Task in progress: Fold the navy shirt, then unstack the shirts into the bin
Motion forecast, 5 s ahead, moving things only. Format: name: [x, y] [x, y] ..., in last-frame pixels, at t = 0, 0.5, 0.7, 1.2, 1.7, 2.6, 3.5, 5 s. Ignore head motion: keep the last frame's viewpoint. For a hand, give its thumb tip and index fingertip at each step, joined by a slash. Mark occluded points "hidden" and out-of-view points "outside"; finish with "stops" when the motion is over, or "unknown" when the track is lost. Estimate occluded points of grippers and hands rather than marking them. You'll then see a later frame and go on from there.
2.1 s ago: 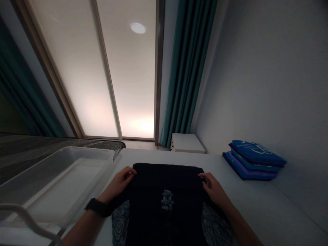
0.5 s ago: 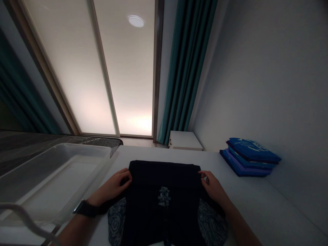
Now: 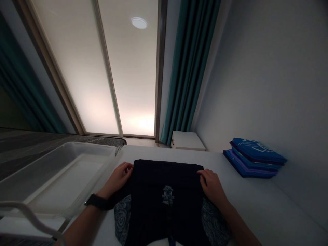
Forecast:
left hand: [132, 170]/[134, 170] [129, 168]/[132, 167] [140, 173]/[144, 163] [136, 176]/[140, 166] [139, 175]/[143, 165] [158, 173]/[157, 162] [135, 162]/[138, 160] [145, 167]/[146, 158]
right hand: [202, 177]/[197, 175] [157, 186]/[153, 175] [155, 188]/[153, 175] [161, 181]/[160, 172] unknown

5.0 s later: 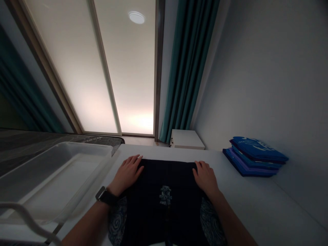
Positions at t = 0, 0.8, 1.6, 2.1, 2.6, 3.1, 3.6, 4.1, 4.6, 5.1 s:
navy shirt with patterned sleeves: [166, 198] [166, 184] [165, 184] [165, 184] [164, 184] [163, 182] [163, 182] [165, 184] stops
left hand: [142, 167]/[143, 157] [157, 167]/[157, 157] [156, 168]/[157, 158] [156, 168]/[157, 158] [180, 167]/[179, 168] [193, 163]/[191, 165] [188, 170]/[189, 171] [206, 205]/[206, 205] stops
right hand: [194, 169]/[195, 162] [177, 165]/[180, 156] [189, 168]/[186, 162] [204, 169]/[200, 167] [206, 167]/[201, 165] [206, 167]/[201, 163] [208, 167]/[202, 164] [205, 179]/[201, 172] [207, 172]/[204, 174] [206, 177]/[202, 170]

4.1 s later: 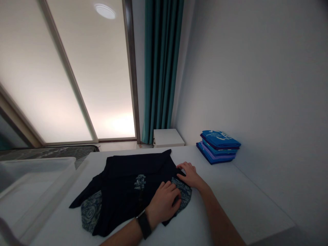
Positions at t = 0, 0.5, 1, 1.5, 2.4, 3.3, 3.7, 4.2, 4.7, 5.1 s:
left hand: [179, 200]/[179, 200] [178, 199]/[179, 200] [178, 198]/[178, 201] [176, 193]/[174, 196] [150, 191]/[159, 187] [160, 213]/[170, 207] [160, 214]/[168, 206] [159, 216]/[167, 215] [161, 213]/[168, 211] [161, 212]/[165, 213]
right hand: [179, 175]/[176, 169] [181, 168]/[180, 170] [178, 173]/[175, 167] [173, 167]/[173, 168] [174, 168]/[168, 160] [175, 166]/[171, 164] [170, 166]/[170, 165] [174, 166]/[174, 166] [173, 165]/[172, 164] [173, 163]/[169, 162]

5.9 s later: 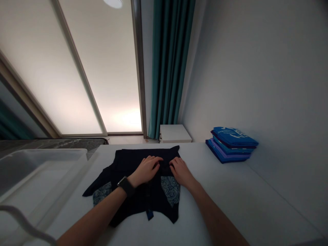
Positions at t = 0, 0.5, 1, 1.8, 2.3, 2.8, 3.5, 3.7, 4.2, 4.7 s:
left hand: [159, 164]/[164, 161] [162, 155]/[166, 154] [160, 156]/[160, 157] [163, 170]/[167, 166] [164, 168]/[164, 169] [181, 188]/[183, 173] [179, 194]/[178, 177] [174, 195]/[173, 176] [166, 190]/[168, 176] [163, 188]/[165, 177]
right hand: [172, 166]/[170, 166] [172, 167]/[169, 165] [175, 163]/[170, 163] [179, 164]/[178, 163] [182, 162]/[179, 161] [181, 162]/[179, 161] [184, 159]/[179, 158] [185, 160]/[178, 156] [185, 158]/[181, 152] [166, 179]/[167, 167]

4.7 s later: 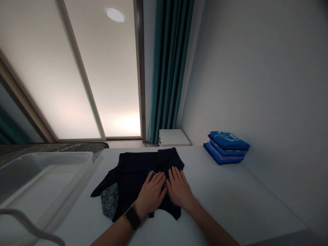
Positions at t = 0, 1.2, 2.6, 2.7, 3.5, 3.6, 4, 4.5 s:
left hand: [167, 187]/[168, 177] [168, 182]/[169, 173] [159, 182]/[163, 175] [143, 175]/[147, 171] [99, 172]/[104, 169] stops
right hand: [168, 180]/[169, 169] [178, 175]/[180, 166] [171, 189]/[172, 178] [172, 189]/[171, 179] [118, 172]/[114, 172] [117, 172]/[114, 172] [121, 165]/[119, 163] [142, 152]/[139, 151]

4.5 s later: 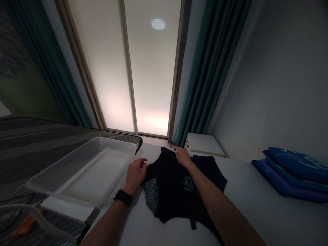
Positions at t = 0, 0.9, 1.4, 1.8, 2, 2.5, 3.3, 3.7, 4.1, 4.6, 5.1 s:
left hand: [144, 164]/[147, 162] [142, 159]/[146, 160] [145, 160]/[150, 162] [155, 170]/[157, 167] [155, 167]/[157, 168] [161, 164]/[163, 164] [155, 165]/[158, 161] [155, 163]/[158, 162] [178, 192]/[180, 173] [170, 181]/[174, 170] [153, 165]/[157, 161]
right hand: [177, 153]/[174, 151] [151, 183]/[151, 185] [153, 188]/[153, 189] [167, 181]/[168, 187] [170, 181]/[169, 188] [174, 184]/[173, 167] [174, 182]/[173, 171] [175, 183]/[170, 176] [193, 172]/[187, 170] [190, 173]/[185, 172] [175, 179]/[173, 171]

